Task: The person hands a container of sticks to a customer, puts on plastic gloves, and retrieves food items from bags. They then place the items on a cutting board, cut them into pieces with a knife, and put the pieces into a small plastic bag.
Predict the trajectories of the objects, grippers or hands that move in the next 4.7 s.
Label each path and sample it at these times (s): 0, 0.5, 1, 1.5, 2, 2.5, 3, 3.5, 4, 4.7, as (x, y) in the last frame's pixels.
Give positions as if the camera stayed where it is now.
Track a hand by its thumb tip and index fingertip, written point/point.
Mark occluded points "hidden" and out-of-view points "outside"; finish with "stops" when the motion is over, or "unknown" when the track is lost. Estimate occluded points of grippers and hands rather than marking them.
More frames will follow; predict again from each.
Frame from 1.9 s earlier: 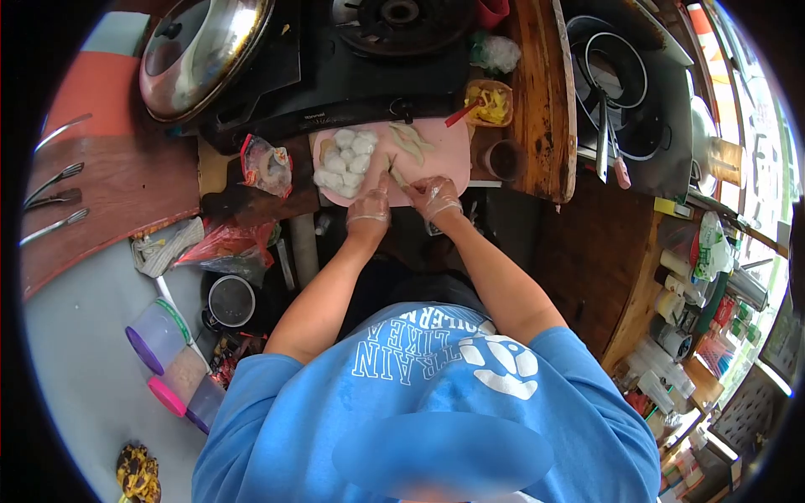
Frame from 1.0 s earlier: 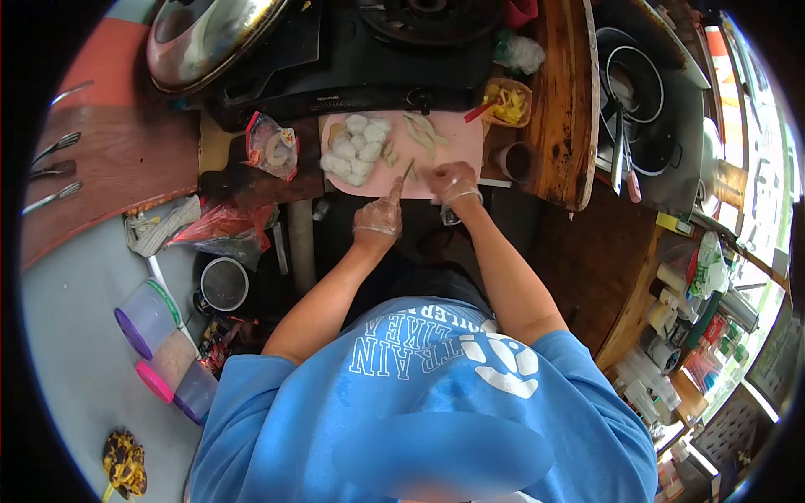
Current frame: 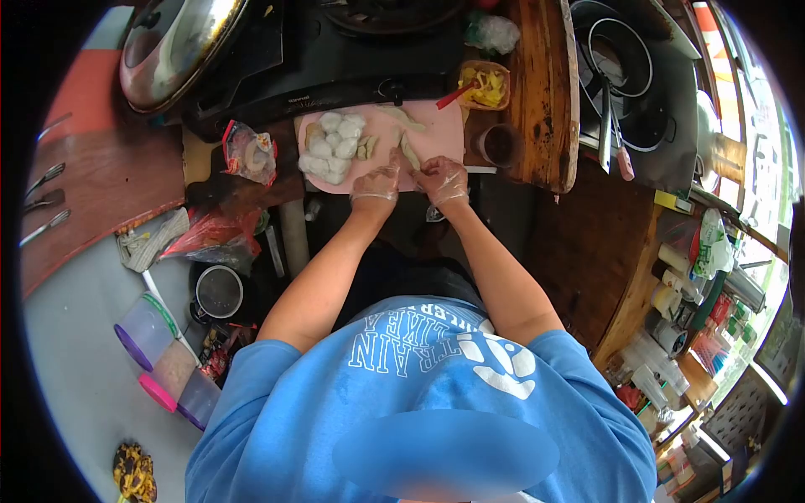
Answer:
small kitchen knife: (398, 151) (407, 156) (416, 164) (416, 184) (392, 146) (413, 156) (419, 163) (266, 178) (220, 170) (228, 187)
pale food strip: (410, 152) (416, 157) (413, 154) (406, 156) (383, 140) (384, 141) (384, 141) (380, 145) hidden hidden
pale food strip: (402, 118) (402, 118) (402, 118) (404, 118) (413, 153) (419, 151) (415, 145) hidden hidden hidden
left hand: (388, 181)/(392, 150) (401, 185)/(406, 157) (407, 191)/(416, 163) (412, 198)/(420, 176) (385, 179)/(388, 147) (400, 183)/(407, 154) (408, 186)/(418, 163) (273, 199)/(265, 175) (224, 174)/(223, 173) (402, 147)/(397, 128)
right hand: (410, 172)/(425, 171) (415, 176)/(423, 177) (420, 173)/(423, 175) (416, 134)/(425, 135) (425, 168)/(423, 168) (426, 166)/(428, 170) (428, 165)/(430, 169) (374, 166)/(394, 123) (358, 148)/(361, 122) (405, 140)/(406, 129)

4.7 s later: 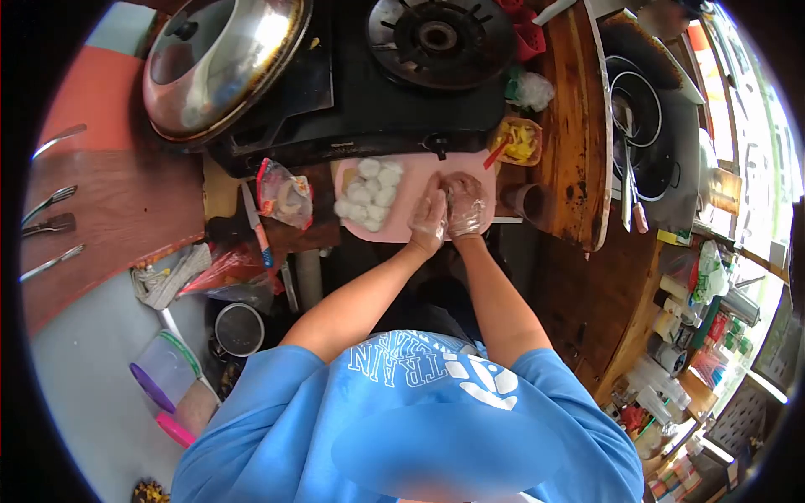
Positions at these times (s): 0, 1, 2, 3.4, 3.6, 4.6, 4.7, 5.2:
clear plastic food bag with red trim: (284, 195) (284, 195) (284, 195) (453, 247) (477, 246) (479, 227) (470, 217) (477, 233)
left hand: (443, 201)/(437, 180) (631, 193)/(635, 179) (406, 241)/(405, 230) (454, 243)/(457, 239) (477, 244)/(477, 240) (413, 211)/(414, 186) (397, 206)/(398, 184) (404, 225)/(399, 200)
right hand: (444, 192)/(446, 181) (652, 205)/(656, 201) (734, 211)/(732, 185) (461, 249)/(459, 253) (492, 254)/(479, 261) (478, 235)/(480, 234) (469, 225)/(477, 225) (494, 254)/(496, 240)

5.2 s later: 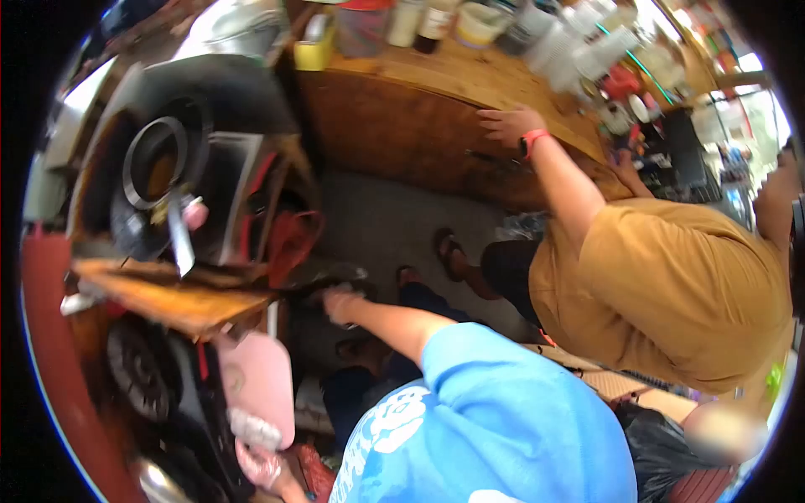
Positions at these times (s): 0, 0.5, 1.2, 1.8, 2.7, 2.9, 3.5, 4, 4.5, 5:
small kitchen knife: hidden outside outside (229, 437) (240, 425) (230, 438) (260, 498) outside outside outside
pale food strip: hidden (235, 381) (245, 390) (256, 390) (266, 379) (266, 383) hidden hidden hidden hidden
left hand: (253, 445)/(238, 441) (291, 499)/(288, 498) (291, 493)/(299, 494) (276, 424)/(248, 409) (287, 412)/(262, 398) (277, 422)/(252, 413) (299, 481)/(278, 478) (290, 493)/(273, 489) (286, 491)/(278, 488) (261, 433)/(257, 432)
right hand: (332, 307)/(322, 297) (315, 351)/(312, 346) (254, 392)/(241, 380) (252, 390)/(254, 379) (266, 377)/(266, 369) (263, 379)/(261, 369) (254, 410)/(257, 401) (126, 237)/(139, 210) (111, 218)/(115, 189) (255, 437)/(246, 418)

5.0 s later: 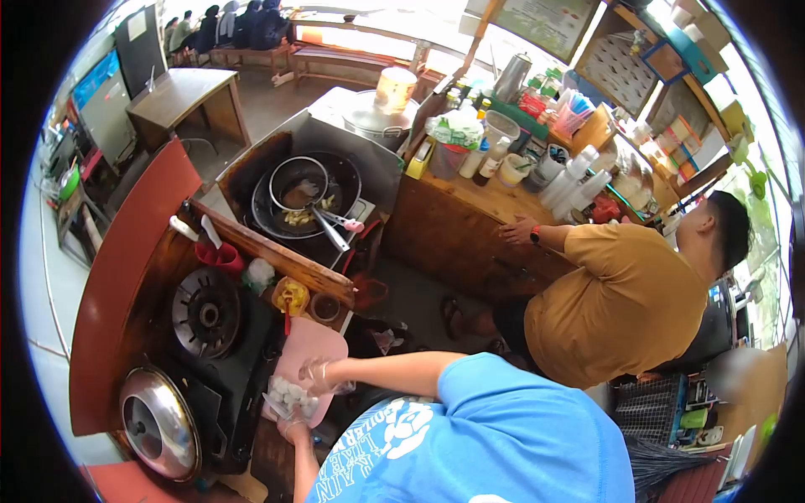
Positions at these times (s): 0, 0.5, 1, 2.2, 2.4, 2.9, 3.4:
small kitchen knife: (279, 431) (270, 405) (262, 372) (233, 388) (262, 379) (253, 386) (274, 443)
clear pack of white food balls: (289, 399) (306, 385) (313, 363) (279, 346) (277, 348) (274, 354) (273, 355)
left hand: (297, 404)/(289, 406) (317, 394)/(311, 391) (273, 371)/(269, 357) (245, 386)/(242, 385) (264, 404)/(255, 392) (250, 412)/(248, 399) (281, 454)/(277, 447)
right hand: (307, 391)/(304, 377) (310, 387)/(315, 378) (308, 353)/(302, 375) (270, 332)/(270, 331) (267, 331)/(266, 329) (265, 344)/(259, 345) (276, 350)/(279, 349)

